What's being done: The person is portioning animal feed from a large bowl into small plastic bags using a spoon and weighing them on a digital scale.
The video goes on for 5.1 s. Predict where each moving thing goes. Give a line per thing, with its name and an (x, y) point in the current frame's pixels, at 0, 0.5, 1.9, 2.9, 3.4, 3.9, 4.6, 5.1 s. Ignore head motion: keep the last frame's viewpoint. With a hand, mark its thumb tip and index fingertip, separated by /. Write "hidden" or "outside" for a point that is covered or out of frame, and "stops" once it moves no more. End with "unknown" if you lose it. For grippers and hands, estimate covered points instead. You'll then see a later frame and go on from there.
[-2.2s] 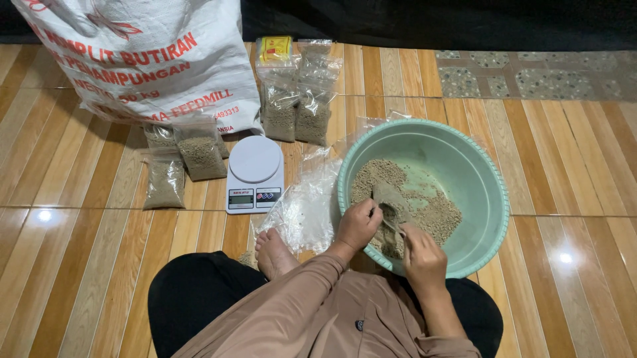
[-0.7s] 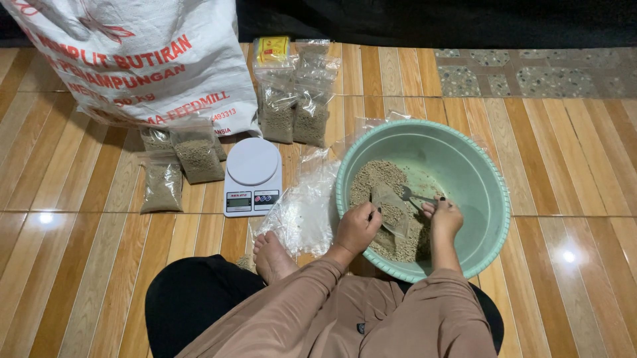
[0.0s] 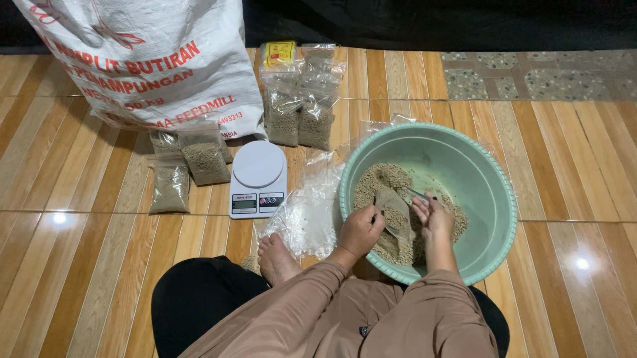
metal spoon: (416, 194) (440, 206) (443, 218) (411, 196) (424, 194) (449, 222) (427, 215) (416, 221)
left hand: (380, 214)/(376, 220) (380, 213)/(377, 219) (381, 214)/(377, 221) (381, 215)/(377, 222) (380, 215)/(377, 223) (382, 214)/(379, 220) (395, 199)/(389, 206) (390, 194)/(387, 201)
right hand: (435, 199)/(428, 195) (472, 218)/(465, 213) (463, 217)/(463, 219) (428, 198)/(420, 195) (445, 201)/(439, 196) (483, 231)/(476, 225) (448, 229)/(441, 223) (423, 227)/(415, 222)

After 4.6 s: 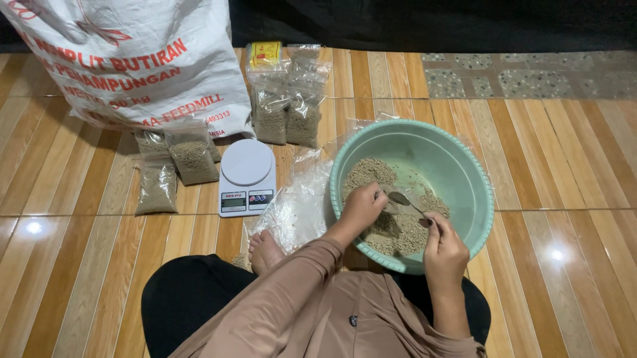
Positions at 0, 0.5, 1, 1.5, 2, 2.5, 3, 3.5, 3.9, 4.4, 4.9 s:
metal spoon: (414, 208) (404, 215) (420, 233) (403, 246) stops
small clear plastic bag of feed: (386, 216) (389, 209) (387, 209) (386, 208) (402, 185) (367, 190) (305, 206) (310, 211) (312, 210) (308, 218) (310, 221)
left hand: (383, 194)/(377, 201) (378, 190)/(376, 197) (374, 187)/(374, 195) (370, 191)/(373, 198) (357, 199)/(356, 195) (338, 195)/(341, 201) (278, 215)/(303, 203) (280, 219)/(281, 228) (292, 231)/(303, 217) (272, 216)/(264, 240) (286, 215)/(277, 238)
right hand: (434, 221)/(427, 214) (410, 219)/(403, 215) (434, 239)/(428, 233) (389, 217)/(415, 195) (419, 176)/(424, 177) (385, 176)/(379, 191) (314, 226)/(327, 193) (288, 231)/(307, 206) (306, 226)/(314, 207) (317, 212)/(307, 203) (294, 230)/(309, 200)

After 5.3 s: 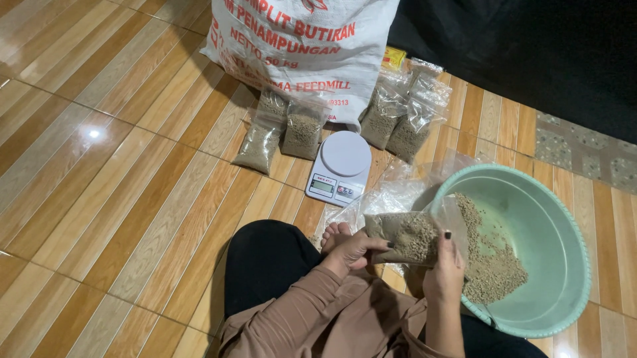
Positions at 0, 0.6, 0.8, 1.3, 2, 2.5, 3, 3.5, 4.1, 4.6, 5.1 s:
small clear plastic bag of feed: (410, 237) (400, 232) (398, 220) (382, 187) (370, 152) (357, 152) stops
left hand: (383, 242)/(389, 239) (363, 204)/(366, 210) (360, 188)/(369, 209) (357, 191)/(362, 180) (289, 146)/(284, 148) (285, 145)/(283, 148) (286, 148)/(284, 151) stops
right hand: (445, 232)/(432, 220) (435, 237)/(423, 225) (429, 228)/(417, 211) (417, 188)/(402, 190) (400, 157)/(393, 159) (386, 152)/(384, 154) (382, 163)/(393, 155) (357, 201)/(346, 187) (343, 204)/(338, 192) (364, 195)/(363, 188) (384, 177)/(400, 168)

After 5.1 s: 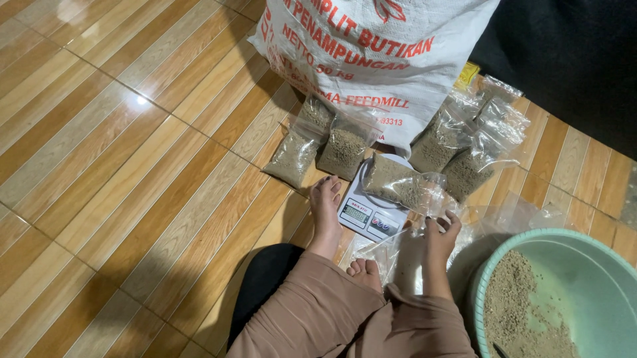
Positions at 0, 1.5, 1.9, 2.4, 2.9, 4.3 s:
small clear plastic bag of feed: (402, 185) (412, 176) (438, 230) (426, 288) (427, 317) (420, 300)
left hand: (329, 178)/(325, 178) (338, 180)/(337, 180) (393, 222)/(398, 225) (402, 259)/(428, 283) (406, 280)/(422, 292) (400, 262)/(427, 277)
right hand: (428, 220)/(448, 213) (428, 187)/(428, 194) (454, 227)/(459, 231) (448, 323)/(449, 316) (455, 348)/(488, 326) (417, 314)/(436, 280)

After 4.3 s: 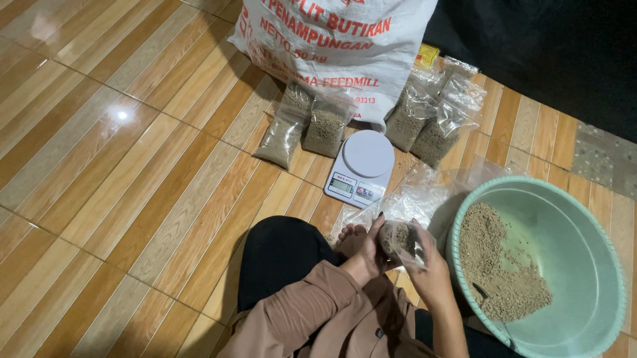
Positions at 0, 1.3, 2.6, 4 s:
small clear plastic bag of feed: (401, 243) (374, 152) (375, 150) (377, 155)
left hand: (381, 215)/(407, 228) (398, 293)/(405, 290) (418, 263)/(415, 261) (403, 241)/(406, 243)
right hand: (398, 251)/(412, 221) (401, 155)/(395, 155) (443, 207)/(450, 189) (409, 173)/(406, 177)

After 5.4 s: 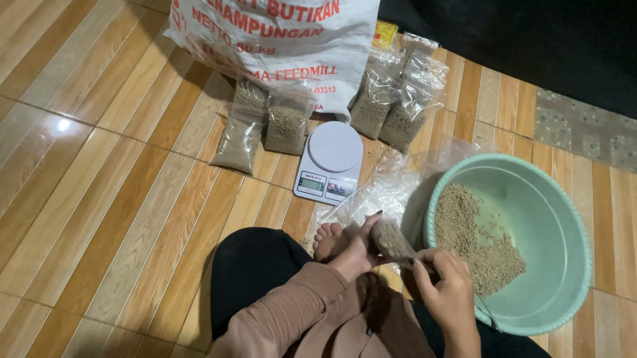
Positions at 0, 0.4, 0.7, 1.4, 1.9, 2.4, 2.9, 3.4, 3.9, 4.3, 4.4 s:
metal spoon: (484, 307) (484, 307) (484, 307) (473, 290) (468, 282) (489, 267) (477, 250) (470, 247) (482, 260) (475, 258) (470, 257)
left hand: (380, 215)/(392, 228) (386, 222)/(384, 224) (387, 223)/(382, 225) (384, 222)/(382, 223) (378, 218)/(379, 221) (370, 214)/(373, 216) (372, 209)/(366, 220) (375, 207)/(362, 218) (376, 210)/(361, 217) (375, 215)/(369, 219) (375, 215)/(374, 219)
right hand: (419, 268)/(421, 261) (424, 255)/(425, 241) (419, 246)/(421, 242) (437, 259)/(439, 253) (474, 288)/(485, 285) (503, 292)/(497, 283) (481, 263)/(481, 253) (476, 259)/(472, 252) (493, 276)/(490, 265) (497, 278)/(485, 265) (490, 275)/(476, 262)

